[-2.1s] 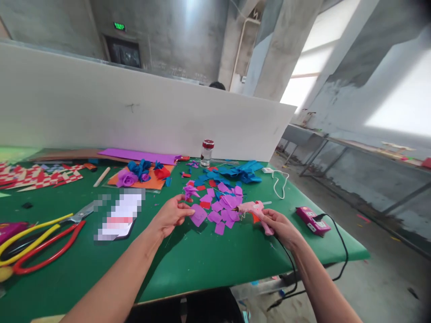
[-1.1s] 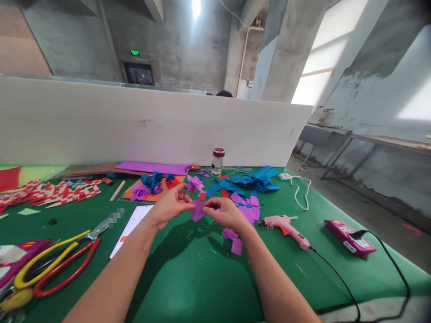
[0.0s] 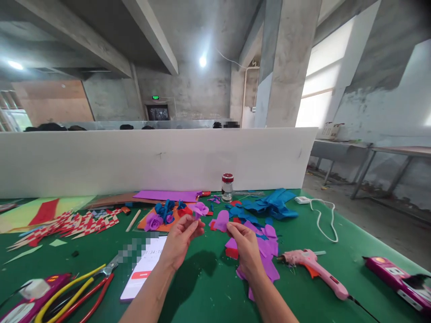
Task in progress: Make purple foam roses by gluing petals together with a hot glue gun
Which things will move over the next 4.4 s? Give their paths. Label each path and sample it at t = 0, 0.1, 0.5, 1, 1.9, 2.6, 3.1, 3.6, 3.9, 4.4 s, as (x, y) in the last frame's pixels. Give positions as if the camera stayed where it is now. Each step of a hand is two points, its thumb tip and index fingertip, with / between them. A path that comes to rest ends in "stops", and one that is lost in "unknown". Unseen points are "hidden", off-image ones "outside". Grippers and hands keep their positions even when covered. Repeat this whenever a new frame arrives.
purple foam rose: (199, 209) (198, 211) (201, 216) (213, 217) (215, 218) (215, 219) (214, 221) (213, 220) (214, 221) (221, 217)
left hand: (200, 221)/(198, 222) (201, 221)/(200, 220) (209, 227)/(206, 227) (221, 231)/(216, 232) (218, 232)/(218, 234) (217, 232)/(218, 234) (215, 234)/(218, 233) (213, 235)/(217, 231) (214, 235)/(217, 237) (211, 226)/(211, 225)
right hand: (227, 223)/(224, 227) (227, 222)/(224, 224) (231, 219)/(226, 226) (232, 221)/(232, 234) (228, 222)/(224, 225) (224, 225)/(222, 221) (218, 231)/(217, 222) (213, 232)/(215, 225) (212, 233)/(212, 229) (220, 227)/(221, 229)

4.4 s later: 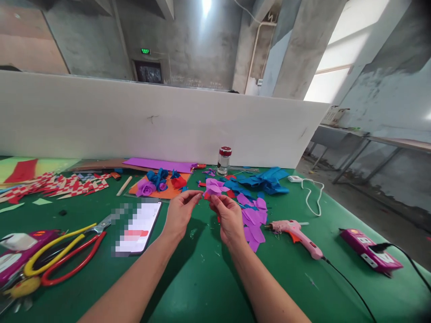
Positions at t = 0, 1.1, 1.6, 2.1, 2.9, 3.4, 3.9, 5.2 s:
pink hot glue gun: (294, 231) (294, 231) (294, 231) (294, 231) (294, 231) (295, 228) (263, 204) (241, 198)
purple foam rose: (215, 187) (207, 191) (206, 190) (203, 188) (200, 187) stops
right hand: (213, 195)/(213, 197) (205, 201)/(205, 204) (204, 203)/(204, 204) (207, 199)/(207, 196) (306, 226)/(304, 223) (306, 238)/(305, 238) (265, 223)/(260, 219) (238, 212)/(238, 209)

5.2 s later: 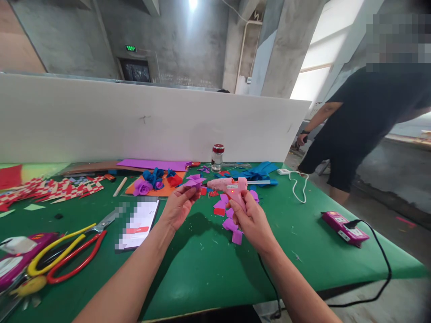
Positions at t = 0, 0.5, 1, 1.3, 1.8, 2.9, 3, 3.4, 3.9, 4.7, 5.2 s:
pink hot glue gun: (233, 189) (233, 190) (238, 188) (232, 191) (227, 193) (223, 194) (223, 194) (225, 194) (229, 191) (242, 187) (259, 190)
right hand: (231, 201)/(231, 199) (232, 201)/(232, 198) (236, 199)/(236, 198) (231, 203)/(231, 203) (227, 208)/(227, 193) (223, 208)/(223, 190) (223, 208)/(223, 190) (225, 207)/(226, 190) (227, 204)/(227, 202) (242, 193)/(239, 199) (261, 197)/(260, 201)

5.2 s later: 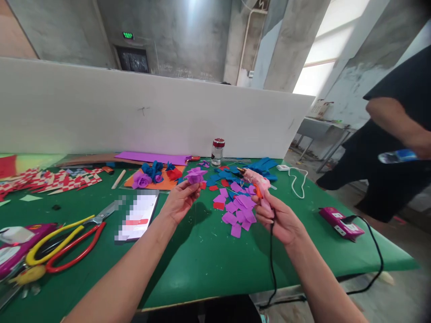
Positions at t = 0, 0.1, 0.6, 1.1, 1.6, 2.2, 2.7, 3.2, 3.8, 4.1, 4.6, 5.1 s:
pink hot glue gun: (260, 184) (268, 187) (288, 202) (283, 206) stops
right hand: (262, 191)/(260, 195) (270, 193)/(269, 197) (285, 204)/(287, 215) (252, 175)/(251, 179) (236, 168)/(234, 166) (239, 160)/(238, 163) (207, 184)/(202, 180) (206, 185)/(202, 181) (207, 185)/(202, 182) (204, 189)/(198, 184) (207, 184)/(205, 183) (204, 185)/(208, 185)

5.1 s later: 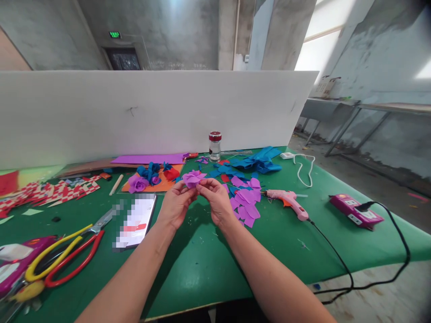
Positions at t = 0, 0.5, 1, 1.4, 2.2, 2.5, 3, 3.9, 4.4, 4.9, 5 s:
purple foam rose: (193, 179) (199, 174) (192, 177) (189, 178) (189, 178) (185, 179) (183, 178) (185, 177) (186, 178) (190, 177) (193, 179)
left hand: (200, 188)/(196, 179) (194, 185)/(193, 179) (193, 185)/(193, 181) (192, 185)/(191, 181) (192, 184)/(190, 182) (190, 182)/(186, 182) (189, 182)/(184, 181) (194, 185)/(193, 183) (194, 186)/(192, 186) (197, 188)/(196, 186) (199, 189)/(198, 188)
right hand: (197, 186)/(202, 184) (203, 180)/(208, 179) (197, 183)/(202, 182) (196, 184)/(200, 184) (193, 186)/(199, 186) (189, 190)/(196, 186) (187, 193)/(191, 192) (196, 186)/(194, 180) (195, 192)/(188, 181) (198, 184)/(195, 185) (195, 187)/(195, 186)

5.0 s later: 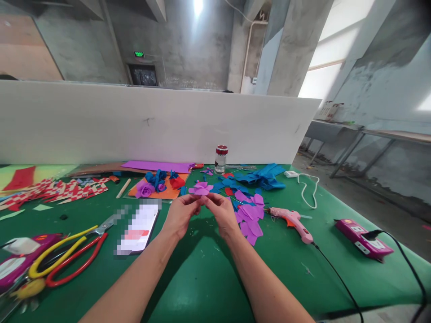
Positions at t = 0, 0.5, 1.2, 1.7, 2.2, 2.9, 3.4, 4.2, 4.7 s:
purple foam rose: (201, 189) (207, 187) (207, 202) (189, 218) (185, 226) (206, 200) (208, 195) (222, 184) (229, 176)
left hand: (206, 199)/(204, 198) (209, 202)/(208, 203) (199, 197)/(200, 193) (180, 189)/(185, 206) (186, 214)/(185, 216) (178, 189)/(180, 195) (198, 192)/(195, 204) (209, 214)/(211, 221) (219, 199)/(220, 205)
right hand: (203, 197)/(202, 196) (208, 195)/(205, 198) (207, 203)/(202, 205) (197, 213)/(186, 212) (192, 217)/(180, 218) (200, 207)/(196, 211) (202, 203)/(197, 208) (218, 193)/(216, 195) (223, 186)/(220, 184)

